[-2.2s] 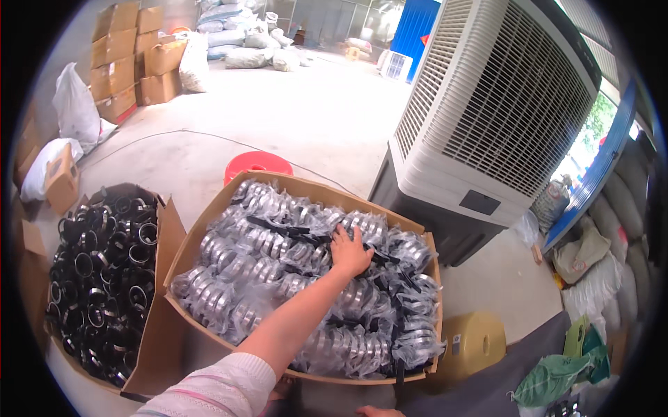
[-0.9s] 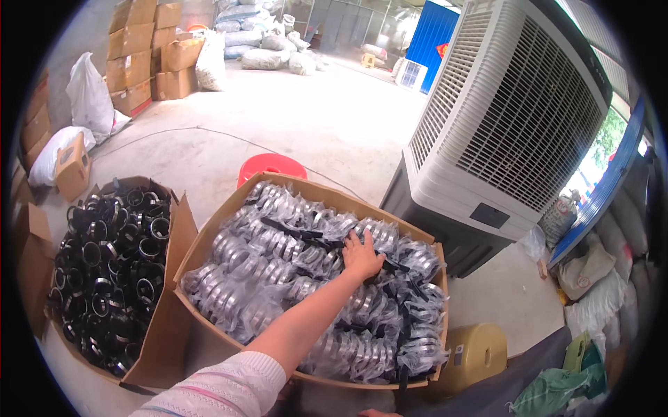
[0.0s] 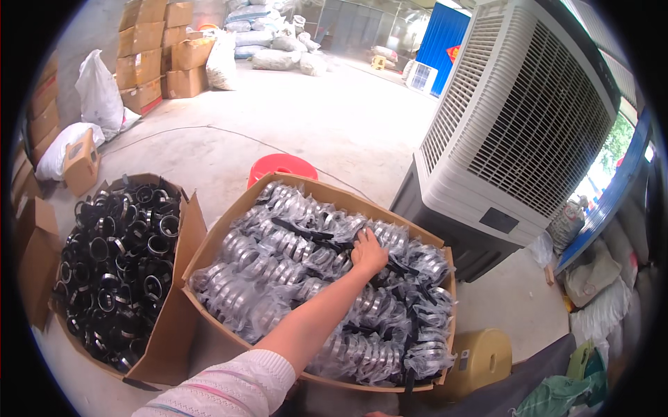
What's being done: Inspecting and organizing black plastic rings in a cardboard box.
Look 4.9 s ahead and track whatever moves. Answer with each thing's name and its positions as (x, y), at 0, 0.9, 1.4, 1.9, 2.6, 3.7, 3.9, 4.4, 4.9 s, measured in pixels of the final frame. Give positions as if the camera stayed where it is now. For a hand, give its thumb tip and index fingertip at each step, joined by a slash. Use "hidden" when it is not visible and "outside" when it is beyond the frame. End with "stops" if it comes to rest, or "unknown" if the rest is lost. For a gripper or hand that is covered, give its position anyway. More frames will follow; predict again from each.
plastic-wrapped bundle of metal rings: (340, 224) (340, 224) (340, 224) (340, 224) (340, 224) (336, 220) (336, 221) (329, 221) (325, 218)

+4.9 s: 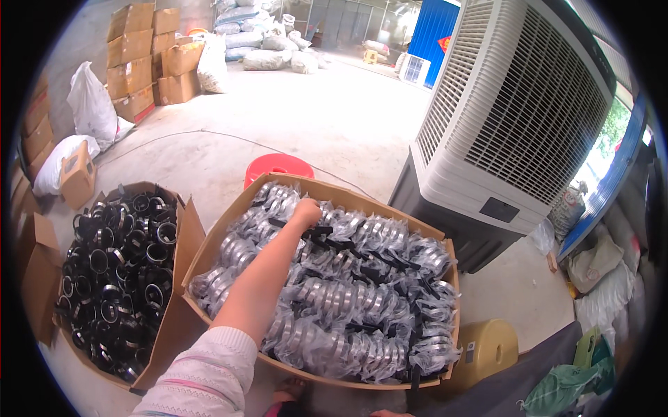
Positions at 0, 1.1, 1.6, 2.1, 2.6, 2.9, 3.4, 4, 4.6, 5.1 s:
plastic-wrapped bundle of metal rings: (324, 217) (341, 222) (342, 223) (347, 225) (346, 222) (345, 224) (348, 224) stops
left hand: (318, 212)/(321, 210) (340, 227)/(340, 223) (339, 230)/(339, 229) (335, 234)/(336, 232) (335, 229)/(336, 227) (333, 225)/(335, 212) (344, 218)/(336, 219) (348, 231)/(351, 219) (349, 231)/(338, 226) (345, 229)/(338, 225)
right hand: outside outside outside/(375, 416) (359, 255)/(362, 246) (346, 239)/(345, 239) (350, 245)/(349, 241) (351, 251)/(350, 244) (351, 253)/(350, 245) (346, 255)/(346, 246) (343, 255)/(344, 246)

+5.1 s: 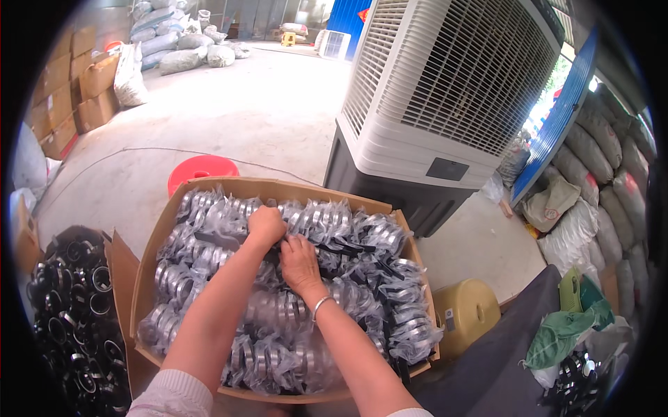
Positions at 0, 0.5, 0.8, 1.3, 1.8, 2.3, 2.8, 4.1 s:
right hand: (285, 254)/(284, 245) (286, 255)/(286, 239) (302, 256)/(299, 242) (423, 297)/(416, 292) (437, 339)/(429, 326) (438, 338)/(424, 319) (434, 329)/(421, 310) (425, 314)/(414, 304)

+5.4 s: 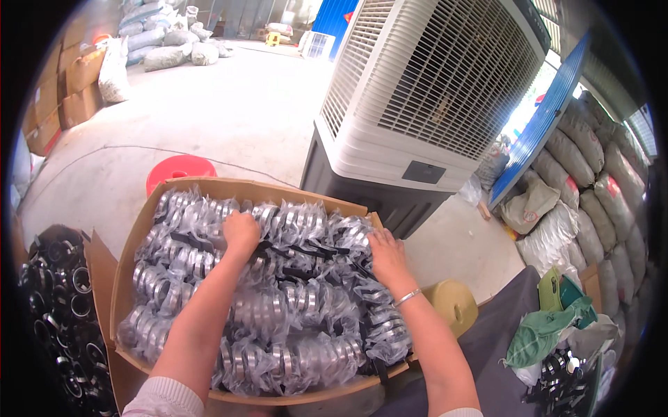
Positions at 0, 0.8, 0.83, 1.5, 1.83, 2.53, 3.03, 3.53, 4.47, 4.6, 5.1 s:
right hand: (378, 250)/(372, 236) (365, 240)/(360, 226) (364, 239)/(360, 225) (364, 240)/(359, 227) (375, 243)/(365, 222) (384, 244)/(370, 231) (338, 235)/(331, 226) (337, 237)/(333, 226) (280, 237)/(280, 226) (280, 237)/(277, 226) (277, 235)/(267, 221)

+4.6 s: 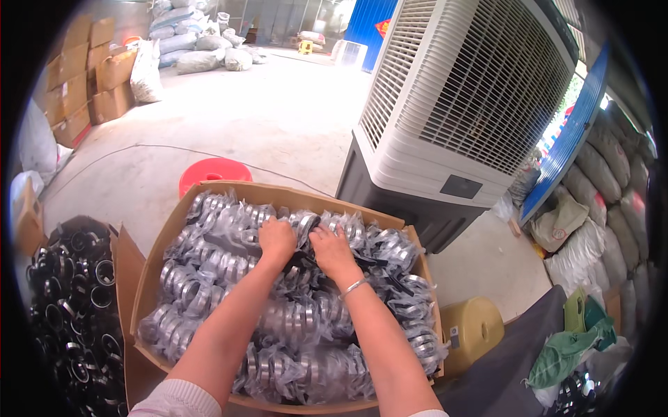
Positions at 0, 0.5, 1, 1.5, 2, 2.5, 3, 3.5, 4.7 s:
left hand: (288, 229)/(283, 230) (289, 230)/(282, 230) (282, 230)/(289, 228) (279, 236)/(288, 231) (280, 235)/(287, 225) (287, 227)/(277, 227) (284, 225)/(285, 218) (279, 198)/(283, 208) (282, 203)/(281, 206)
right hand: (314, 245)/(313, 235) (312, 243)/(303, 229) (312, 242)/(299, 231) (307, 232)/(306, 230) (290, 246)/(296, 242) (289, 252)/(294, 239) (292, 254)/(296, 234) (294, 254)/(297, 234) (284, 250)/(283, 242)

